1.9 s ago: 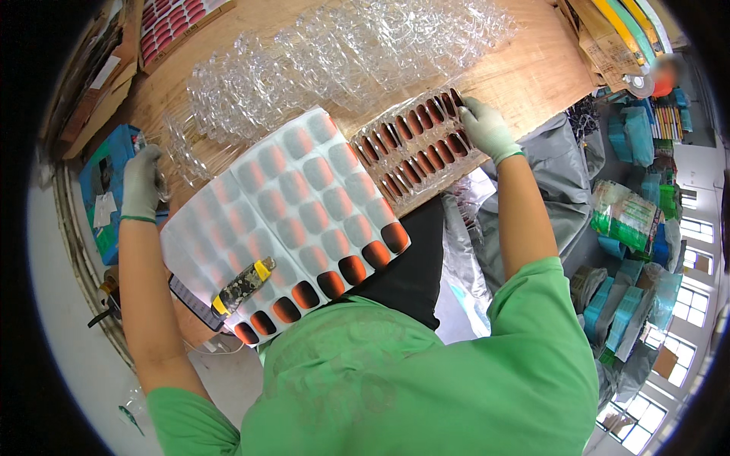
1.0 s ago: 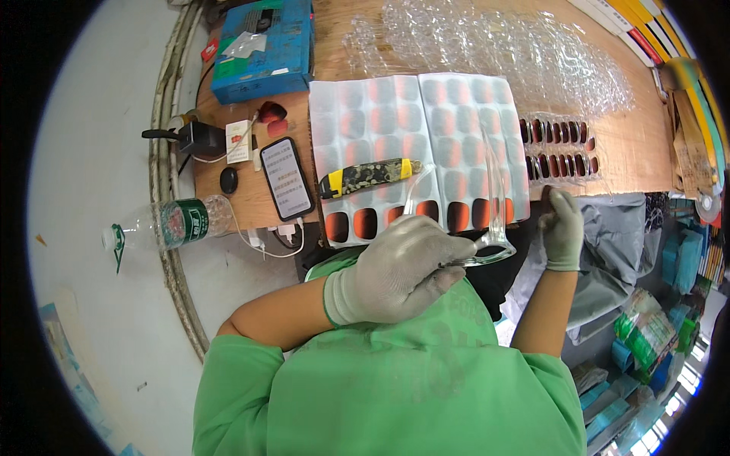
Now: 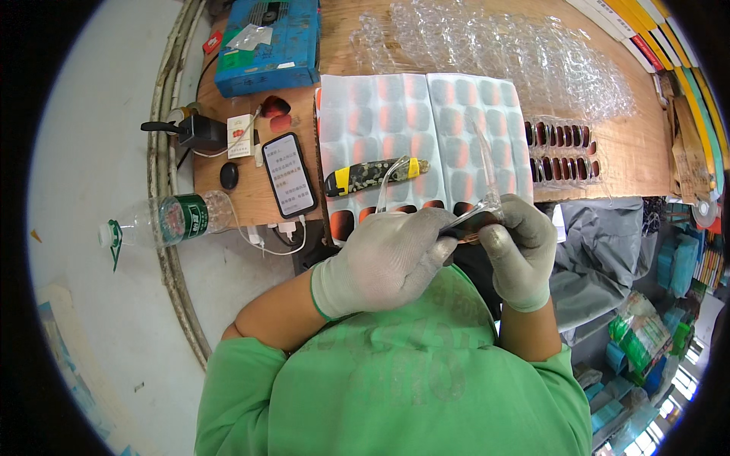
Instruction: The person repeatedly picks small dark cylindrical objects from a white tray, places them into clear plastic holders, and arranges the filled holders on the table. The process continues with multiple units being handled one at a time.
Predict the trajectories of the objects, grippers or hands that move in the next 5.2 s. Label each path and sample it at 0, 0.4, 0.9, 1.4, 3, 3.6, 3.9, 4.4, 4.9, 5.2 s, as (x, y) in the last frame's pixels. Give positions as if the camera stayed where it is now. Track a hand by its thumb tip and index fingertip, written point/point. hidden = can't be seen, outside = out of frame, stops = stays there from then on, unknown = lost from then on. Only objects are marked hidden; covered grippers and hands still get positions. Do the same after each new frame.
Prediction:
clear plastic sunglasses frame: (454, 222) (447, 223) (454, 235) (448, 230) (554, 192) (520, 194) (509, 195) (466, 240) (479, 229) (481, 253)
dark orange gradient lens: (471, 222) (466, 224) (470, 239) (467, 230) (540, 223) (510, 214) (500, 213) hidden hidden hidden
dark orange gradient lens: (433, 206) (433, 206) (433, 206) (433, 206) (438, 215) (422, 234) (435, 241) (459, 253) (476, 237) (477, 261)
left hand: (447, 245)/(447, 227) (447, 253)/(441, 230) (447, 258)/(440, 241) (445, 249)/(437, 233) (434, 226)/(428, 199) (442, 266)/(437, 239) (414, 307)/(415, 295) (449, 274)/(456, 250) (462, 250)/(468, 234) (464, 283)/(465, 259)
right hand: (484, 229)/(476, 223) (473, 235)/(462, 231) (474, 249)/(471, 240) (469, 240)/(467, 230) (523, 237)/(545, 167) (495, 231)/(501, 211) (489, 232)/(496, 206) (465, 275)/(456, 259) (477, 256)/(463, 243) (480, 265)/(468, 250)

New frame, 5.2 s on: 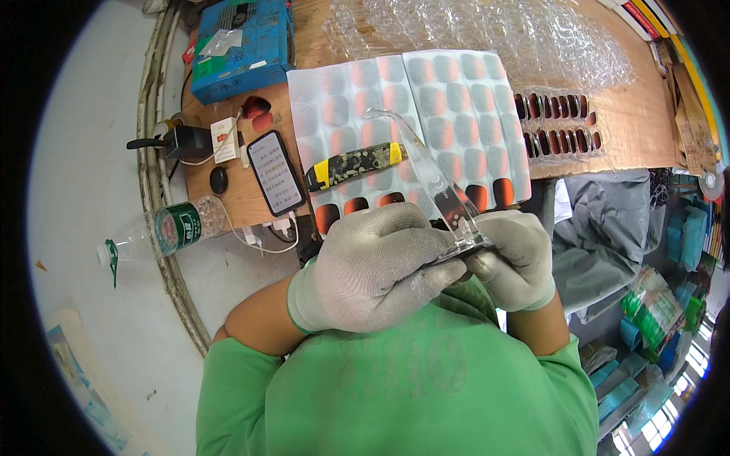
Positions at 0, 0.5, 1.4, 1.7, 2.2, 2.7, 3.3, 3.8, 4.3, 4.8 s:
clear plastic sunglasses frame: (465, 243) (420, 207) (594, 113) (586, 110) (583, 123) (581, 128) (582, 133) (594, 126) stops
clear plastic sunglasses frame: hidden hidden hidden hidden hidden (400, 8) (400, 8) (328, 44) (343, 51) (424, 241)
dark orange gradient lens: hidden hidden (588, 116) (584, 110) (585, 130) (585, 149) (585, 149) (591, 147) (599, 144) (599, 144)
dark orange gradient lens: (459, 253) (421, 214) (602, 110) (592, 107) (585, 111) (582, 116) (580, 119) (589, 110) stops
left hand: (446, 277)/(447, 251) (435, 221)/(439, 202) (463, 170)/(476, 140) (465, 188)/(477, 154) (457, 198)/(459, 167) (451, 201)/(458, 169) (380, 69)/(373, 54) (321, 29)/(318, 37) (347, 80)/(347, 71) (406, 250)/(427, 238)
right hand: (467, 255)/(453, 240) (456, 234)/(454, 208) (594, 128)/(602, 120) (597, 121)/(591, 121) (589, 110)/(587, 115) (584, 127)/(585, 123) (590, 118)/(589, 117) (598, 132)/(594, 128) (515, 142)/(521, 134) (505, 193)/(516, 179)

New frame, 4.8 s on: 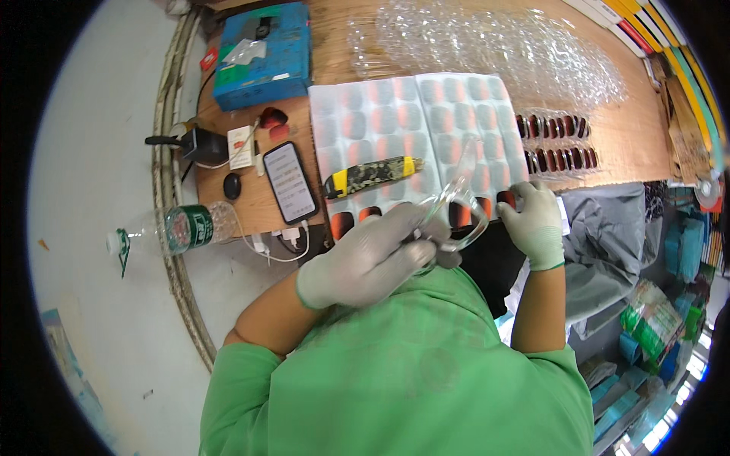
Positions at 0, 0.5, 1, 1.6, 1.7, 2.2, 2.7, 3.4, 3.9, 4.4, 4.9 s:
clear plastic sunglasses frame: (445, 231) (448, 218) (457, 214) (441, 215) (446, 212) (440, 213) (435, 226) (445, 288) (501, 209) (460, 225) (450, 242)
dark orange gradient lens: (506, 201) (516, 162) (470, 149) stops
dark orange gradient lens: (481, 210) (481, 210) (482, 208) (462, 236) (457, 230) (453, 218) (449, 229) (446, 302) (489, 248) (448, 268) hidden
dark orange gradient lens: (403, 214) (403, 214) (403, 214) (403, 214) (403, 214) (403, 214) (403, 214) (403, 214) (410, 227) (446, 245) (447, 255)
left hand: (422, 249)/(441, 239) (426, 245)/(443, 232) (434, 234)/(443, 220) (432, 234)/(437, 211) (434, 234)/(438, 213) (428, 240)/(431, 227) (425, 244)/(428, 228) (418, 293)/(422, 281) (422, 236)/(414, 221) (433, 253)/(436, 237) (427, 262)/(428, 255)
right hand: (505, 205)/(516, 192) (521, 169)/(522, 157) (487, 211)/(497, 190) (470, 245)/(482, 221) (463, 237)/(478, 212) (465, 221)/(456, 215) (457, 235)/(455, 229) (454, 315)/(463, 293) (485, 256)/(487, 197) (461, 265)/(441, 248) (461, 264)/(448, 254)

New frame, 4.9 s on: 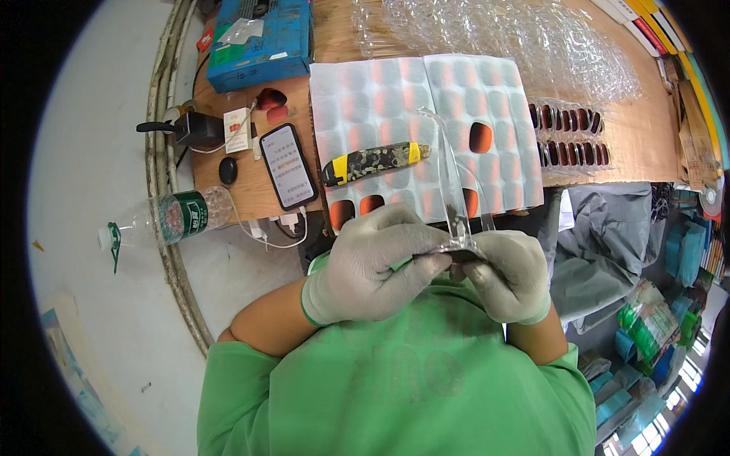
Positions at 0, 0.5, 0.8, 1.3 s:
clear plastic sunglasses frame: (460, 247) (460, 239) (466, 223) hidden
dark orange gradient lens: (453, 255) (456, 246) (472, 226) hidden
left hand: (431, 261)/(433, 253) (442, 257)/(444, 241) (448, 235)/(455, 220) (352, 21)/(352, 33)
right hand: (467, 264)/(454, 252) (464, 257)/(455, 241) (474, 243)/(476, 224) (622, 141)/(623, 141)

